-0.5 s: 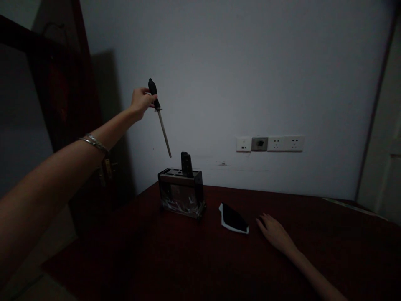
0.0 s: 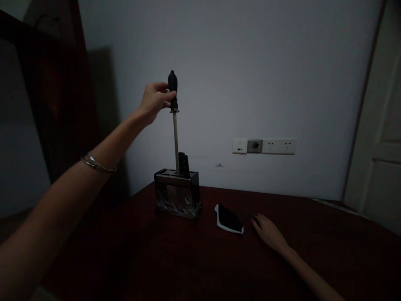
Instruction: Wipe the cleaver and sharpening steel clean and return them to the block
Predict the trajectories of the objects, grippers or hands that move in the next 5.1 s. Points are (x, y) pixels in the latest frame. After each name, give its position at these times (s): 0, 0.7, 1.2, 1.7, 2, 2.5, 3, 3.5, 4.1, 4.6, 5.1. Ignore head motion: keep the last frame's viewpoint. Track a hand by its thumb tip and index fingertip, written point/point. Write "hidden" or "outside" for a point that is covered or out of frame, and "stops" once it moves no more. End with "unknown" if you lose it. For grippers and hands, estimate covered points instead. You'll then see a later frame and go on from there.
black-handled sharpening steel: (175, 120) (233, 169) (253, 183) (258, 203) (263, 200) (264, 211) (267, 210) (265, 212) (264, 214) (268, 215) (270, 217)
black and white cleaning cloth: (228, 220) (228, 220) (228, 220) (228, 220) (228, 220) (228, 220) (228, 220) (228, 220) (228, 220) (233, 220) (231, 206)
left hand: (175, 94)/(175, 90) (236, 154)/(234, 144) (254, 190)/(259, 177) (253, 218)/(260, 206) (261, 242)/(265, 224) (274, 274)/(279, 250) (280, 276)/(283, 270) (295, 280)/(288, 283) (276, 285)/(272, 283) (235, 223)/(234, 214) (228, 201)/(230, 200)
right hand: (252, 221)/(253, 217) (257, 196)/(244, 200) (258, 190)/(245, 195) (259, 195)/(253, 199) (260, 197)/(256, 203) (261, 211)/(260, 220) (267, 215)/(264, 224) (265, 217)/(262, 224) (267, 219)/(263, 234) (269, 220)/(267, 236) (271, 221)/(267, 236)

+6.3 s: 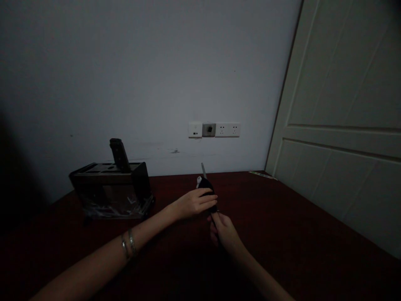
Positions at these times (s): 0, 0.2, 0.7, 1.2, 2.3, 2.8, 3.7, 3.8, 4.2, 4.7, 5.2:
black-handled sharpening steel: (212, 209) (212, 209) (210, 206) (210, 206) (212, 201) (211, 202) (214, 200) (213, 200) (208, 202) (210, 200) (212, 204)
black and white cleaning cloth: (206, 189) (205, 187) (204, 177) (201, 165) (186, 165) (186, 179) (180, 182) (178, 178) (169, 163) (197, 175) (204, 183)
left hand: (209, 207)/(217, 204) (209, 206)/(215, 205) (205, 190)/(211, 190) (204, 177)/(209, 176) (190, 162)/(187, 158) (176, 176)/(178, 175) (175, 178)/(173, 176) unknown
right hand: (212, 208)/(209, 219) (210, 208)/(209, 219) (210, 208)/(209, 222) (210, 209)/(209, 224) (211, 207)/(209, 220) (215, 206)/(209, 217) (217, 204)/(217, 212) (217, 204)/(216, 211) (212, 209)/(212, 213) (214, 206)/(214, 212) (215, 206)/(215, 211)

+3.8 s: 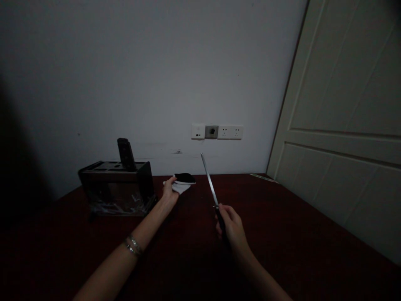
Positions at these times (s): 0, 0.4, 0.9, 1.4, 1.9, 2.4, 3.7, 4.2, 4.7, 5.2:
black-handled sharpening steel: (215, 200) (210, 202) (212, 200) (214, 204) (214, 208) (215, 203) (214, 201) (217, 202) (212, 192) (206, 184)
black and white cleaning cloth: (181, 178) (174, 163) (200, 176) (208, 183) (211, 188) (214, 183) (197, 150) (192, 149) (192, 186) (189, 179)
right hand: (219, 204)/(218, 211) (215, 209)/(214, 213) (216, 206)/(216, 211) (218, 206)/(217, 211) (217, 207)/(216, 215) (219, 204)/(219, 214) (218, 204)/(217, 219) (220, 211)/(218, 217) (216, 203)/(215, 207) (210, 191)/(210, 195)

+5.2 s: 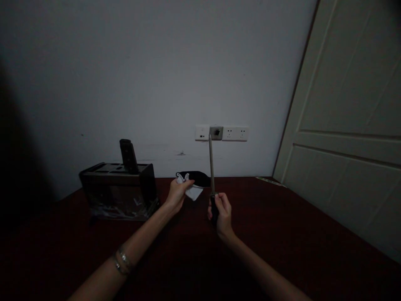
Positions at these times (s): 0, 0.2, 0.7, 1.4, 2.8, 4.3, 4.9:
black and white cleaning cloth: (194, 182) (194, 182) (210, 197) (196, 183) (200, 197) (204, 198) (200, 196)
left hand: (194, 181)/(191, 179) (197, 186)/(194, 181) (211, 208)/(215, 195) (198, 192)/(199, 182) (203, 200)/(206, 196) (208, 199)/(210, 191) (204, 196)/(205, 189)
right hand: (216, 196)/(216, 200) (217, 197)/(216, 202) (217, 197)/(217, 200) (218, 194)/(217, 198) (216, 195)/(215, 200) (209, 196)/(209, 194) (212, 196)/(210, 199)

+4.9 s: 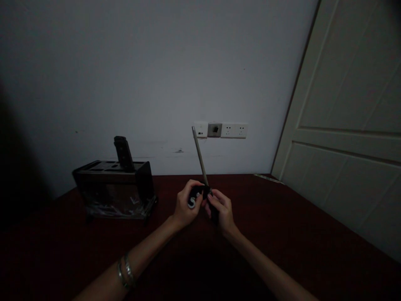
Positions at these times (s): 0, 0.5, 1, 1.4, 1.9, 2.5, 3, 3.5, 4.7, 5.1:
left hand: (202, 194)/(202, 188) (196, 186)/(196, 181) (201, 194)/(204, 186) (202, 197)/(206, 189) (199, 187)/(199, 184) (202, 193)/(204, 186) (200, 188)/(200, 185) stops
right hand: (209, 194)/(207, 197) (210, 194)/(209, 195) (206, 194)/(211, 196) (206, 195)/(211, 197) (208, 194)/(210, 198) (209, 192)/(207, 198) (210, 195)/(215, 194) (208, 193)/(209, 194) (205, 195)/(210, 197) (207, 195)/(210, 197)

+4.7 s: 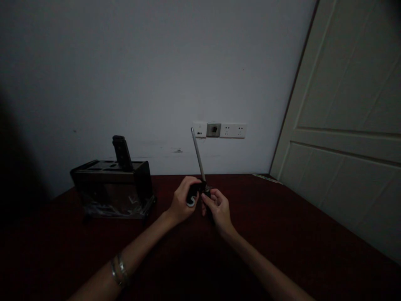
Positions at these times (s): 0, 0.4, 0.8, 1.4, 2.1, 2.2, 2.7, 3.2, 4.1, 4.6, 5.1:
black-handled sharpening steel: (204, 181) (207, 181) (203, 177) (205, 180) (204, 177) (205, 177) (205, 179) (205, 180) (208, 179) (214, 173) (216, 168)
black and white cleaning cloth: (195, 192) (195, 189) (189, 185) (196, 191) (197, 193) (197, 192) (190, 186) (190, 186) (184, 181) (208, 225) (209, 233)
left hand: (197, 191)/(199, 184) (198, 189)/(200, 183) (192, 183)/(192, 180) (198, 192)/(203, 185) (198, 196)/(203, 186) (199, 196)/(203, 186) (193, 183)/(193, 179) (196, 183)/(196, 179) (185, 178)/(183, 175) (216, 249)/(229, 229) (202, 195)/(207, 182)
right hand: (203, 194)/(208, 196) (205, 194)/(208, 196) (205, 190)/(203, 194) (209, 191)/(208, 200) (207, 190)/(208, 194) (208, 190)/(208, 195) (209, 190)/(210, 198) (211, 190)/(211, 199) (214, 188)/(206, 192) (219, 183)/(210, 186) (220, 177)/(210, 180)

